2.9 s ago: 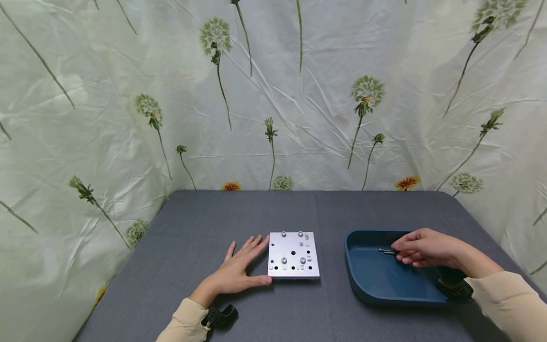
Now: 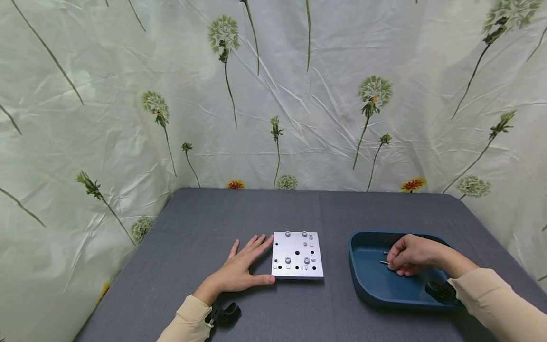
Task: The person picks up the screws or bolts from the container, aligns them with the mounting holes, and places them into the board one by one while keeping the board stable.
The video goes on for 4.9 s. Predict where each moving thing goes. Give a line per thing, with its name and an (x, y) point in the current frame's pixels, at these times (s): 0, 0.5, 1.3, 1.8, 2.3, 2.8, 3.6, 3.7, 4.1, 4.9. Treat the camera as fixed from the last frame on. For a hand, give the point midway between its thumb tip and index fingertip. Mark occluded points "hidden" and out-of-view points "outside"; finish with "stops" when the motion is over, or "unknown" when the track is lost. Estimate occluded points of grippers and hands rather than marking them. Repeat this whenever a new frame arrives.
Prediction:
short silver screw: (385, 262) (387, 259) (380, 249) (361, 239) (343, 234) (322, 231) (304, 233) (301, 234) (292, 235) (278, 241)
right hand: (390, 268) (391, 265) (380, 249) (361, 237) (342, 234) (323, 230) (303, 230) (301, 230) (291, 232) (276, 238)

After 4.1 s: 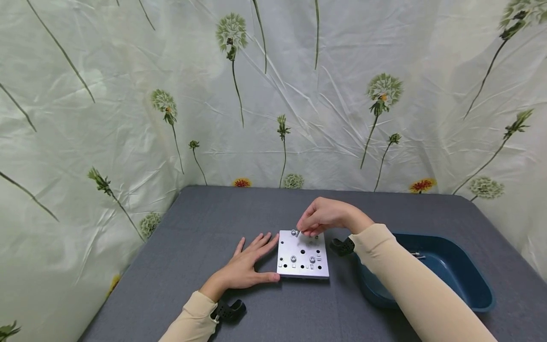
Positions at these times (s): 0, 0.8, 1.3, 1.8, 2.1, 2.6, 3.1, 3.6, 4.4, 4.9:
short silver screw: (298, 234) (283, 240) stops
right hand: (297, 231) (282, 237) (278, 239) (279, 239) (279, 238) (279, 239) (281, 236) (296, 233) (326, 233) (339, 234)

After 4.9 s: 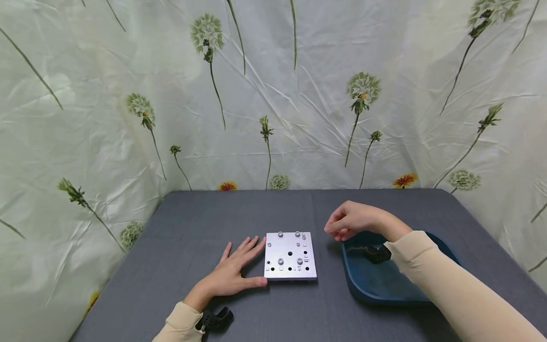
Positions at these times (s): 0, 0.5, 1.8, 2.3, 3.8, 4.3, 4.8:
right hand: (324, 234) (339, 234) (375, 240) (388, 247) unknown

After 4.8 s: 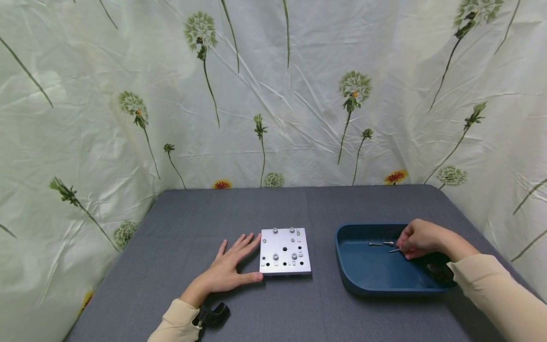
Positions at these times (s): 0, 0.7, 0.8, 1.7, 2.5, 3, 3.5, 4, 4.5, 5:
long silver screw: (395, 251) (392, 253) (390, 253) (388, 252) (388, 251) (384, 251) (383, 252) (381, 249) (374, 245) (367, 243)
right hand: (400, 250) (397, 255) (396, 256) (395, 258) (395, 257) (391, 255) (388, 254) (386, 250) (379, 247) (371, 244)

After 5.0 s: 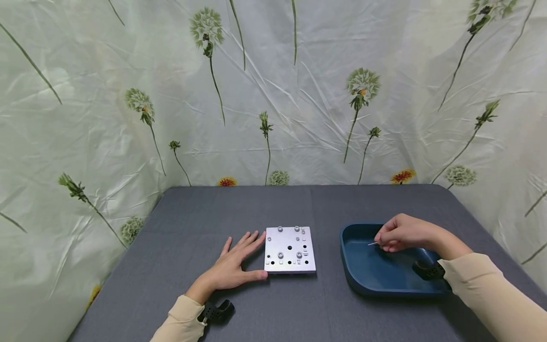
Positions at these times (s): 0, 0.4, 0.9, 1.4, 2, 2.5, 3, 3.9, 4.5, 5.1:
long silver screw: (373, 243) (367, 242) (357, 240) (345, 240) (334, 235) (321, 235) (304, 238) (285, 244) (277, 250) (272, 251)
right hand: (377, 244) (371, 242) (362, 241) (350, 240) (339, 236) (326, 235) (307, 236) (288, 241) (278, 246) (272, 247)

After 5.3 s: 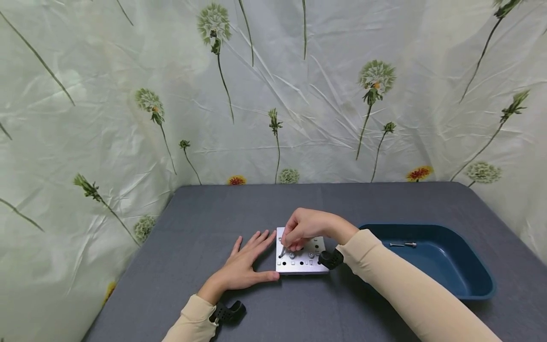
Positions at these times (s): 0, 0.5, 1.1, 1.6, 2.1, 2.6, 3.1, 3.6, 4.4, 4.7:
right hand: (283, 247) (278, 246) (276, 249) (275, 249) (276, 249) (277, 250) (277, 251) (281, 248) (293, 243) (302, 241)

